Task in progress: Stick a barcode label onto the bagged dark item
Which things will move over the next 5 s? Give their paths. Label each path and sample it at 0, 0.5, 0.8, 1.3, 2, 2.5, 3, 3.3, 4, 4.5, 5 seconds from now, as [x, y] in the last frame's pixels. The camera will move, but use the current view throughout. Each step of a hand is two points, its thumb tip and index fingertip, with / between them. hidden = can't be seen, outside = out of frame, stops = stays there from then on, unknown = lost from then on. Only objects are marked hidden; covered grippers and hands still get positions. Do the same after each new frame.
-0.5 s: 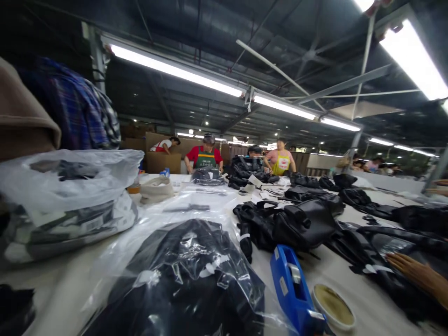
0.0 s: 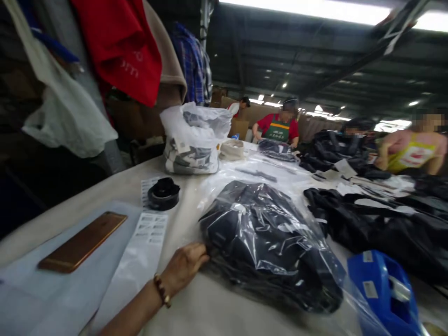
black backpack in clear plastic bag: [266, 241] [259, 244] [253, 242] [247, 243] [246, 242] [247, 240] [254, 238] [257, 238] [256, 236] [265, 238] [258, 228]
left hand: [204, 258]/[202, 265] [201, 259]/[201, 266] [198, 256]/[201, 264] [196, 259]/[200, 264] [197, 262]/[203, 261] [197, 260]/[203, 260] [197, 256]/[202, 261] [194, 255]/[201, 262] unknown

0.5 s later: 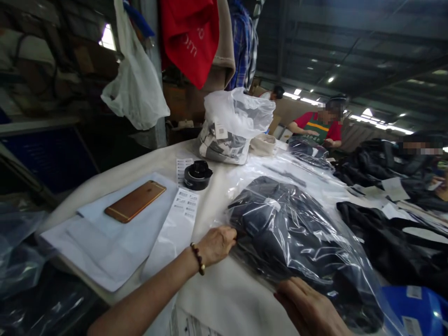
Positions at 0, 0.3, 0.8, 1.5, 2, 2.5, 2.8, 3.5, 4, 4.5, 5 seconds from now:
black backpack in clear plastic bag: [298, 243] [292, 239] [285, 238] [284, 237] [285, 235] [291, 235] [294, 236] [288, 234] [301, 238] [290, 227] [290, 223]
right hand: [272, 289]/[277, 302] [255, 262]/[254, 275] [245, 244]/[241, 253] [245, 246]/[243, 256] [247, 243]/[245, 246] [247, 241]/[254, 244] [258, 240]/[261, 246] [342, 256]/[347, 250] [344, 249]/[347, 256] [301, 203]/[305, 192] [288, 212]/[291, 202]

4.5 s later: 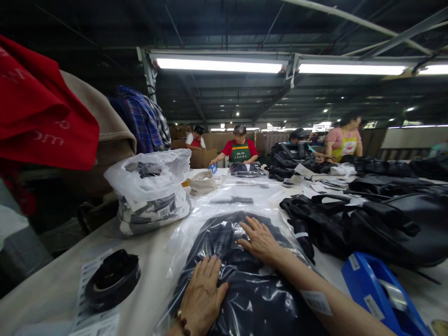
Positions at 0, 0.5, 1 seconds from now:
right hand: [239, 241]/[241, 225] [236, 256]/[238, 239] [237, 259]/[239, 245]

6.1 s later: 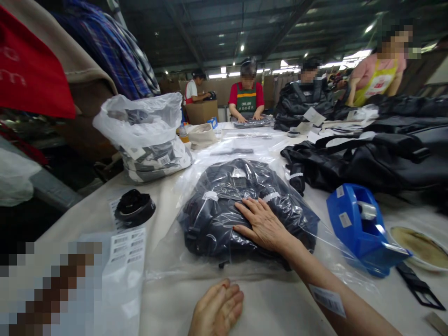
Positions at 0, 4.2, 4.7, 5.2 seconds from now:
black backpack in clear plastic bag: [242, 213] [184, 192] [216, 216] [242, 235]
right hand: [233, 229]/[235, 205] [224, 222]/[226, 201] unknown

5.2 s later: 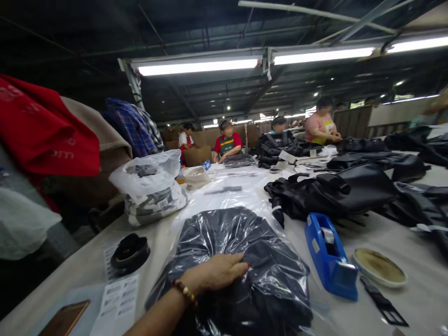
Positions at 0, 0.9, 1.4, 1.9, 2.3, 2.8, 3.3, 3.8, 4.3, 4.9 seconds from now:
black backpack in clear plastic bag: [231, 269] [229, 266] [229, 254] stops
strip of barcode labels: [118, 301] [118, 301] [118, 301] [111, 300] [112, 302] [95, 316] [104, 317] [112, 312] [121, 309] [118, 317]
single barcode label: hidden hidden hidden hidden hidden hidden [124, 313] [119, 311] [115, 305] [116, 289]
left hand: [247, 263]/[247, 260] [229, 267]/[221, 252] [225, 266]/[214, 250] [122, 284]/[111, 280] [115, 309]/[115, 306] [90, 330]/[96, 323] outside/[115, 313] [113, 335]/[123, 312] outside/[126, 312] outside
right hand: [174, 323]/[175, 319] [231, 262]/[236, 248] [227, 263]/[219, 257] [229, 262]/[219, 259] [231, 262]/[220, 260] [222, 260]/[217, 257] [123, 326]/[125, 304] [116, 318]/[119, 316] [112, 304]/[113, 312] [118, 291]/[113, 287]

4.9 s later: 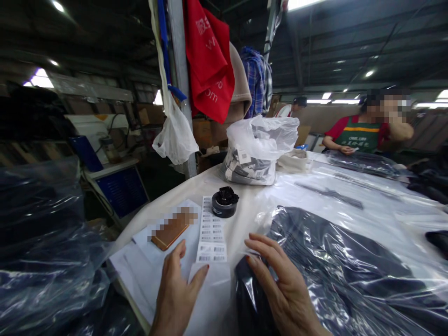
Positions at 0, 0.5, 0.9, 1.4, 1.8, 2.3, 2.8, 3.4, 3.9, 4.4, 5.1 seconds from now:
strip of barcode labels: [212, 245] [210, 235] stops
single barcode label: [249, 253] [288, 320] [294, 311] [357, 225] [361, 255] [351, 255] [351, 259] [349, 264] stops
left hand: [205, 265]/[187, 246] [284, 293]/[275, 309] [292, 292]/[276, 300] [360, 219]/[342, 225] [364, 250]/[351, 252] [353, 250]/[341, 254] [350, 254]/[343, 257] [347, 258]/[342, 260] [344, 259]/[340, 261] [343, 261]/[341, 262] [342, 262]/[339, 262]
right hand: [253, 259]/[245, 246] [301, 321]/[299, 309] [319, 325]/[308, 301] [306, 292]/[289, 257] [327, 309]/[294, 267] [314, 286]/[309, 284] [311, 290]/[302, 273] [308, 288]/[301, 276] [308, 289]/[301, 275] [311, 287]/[302, 275] [313, 286]/[303, 276]

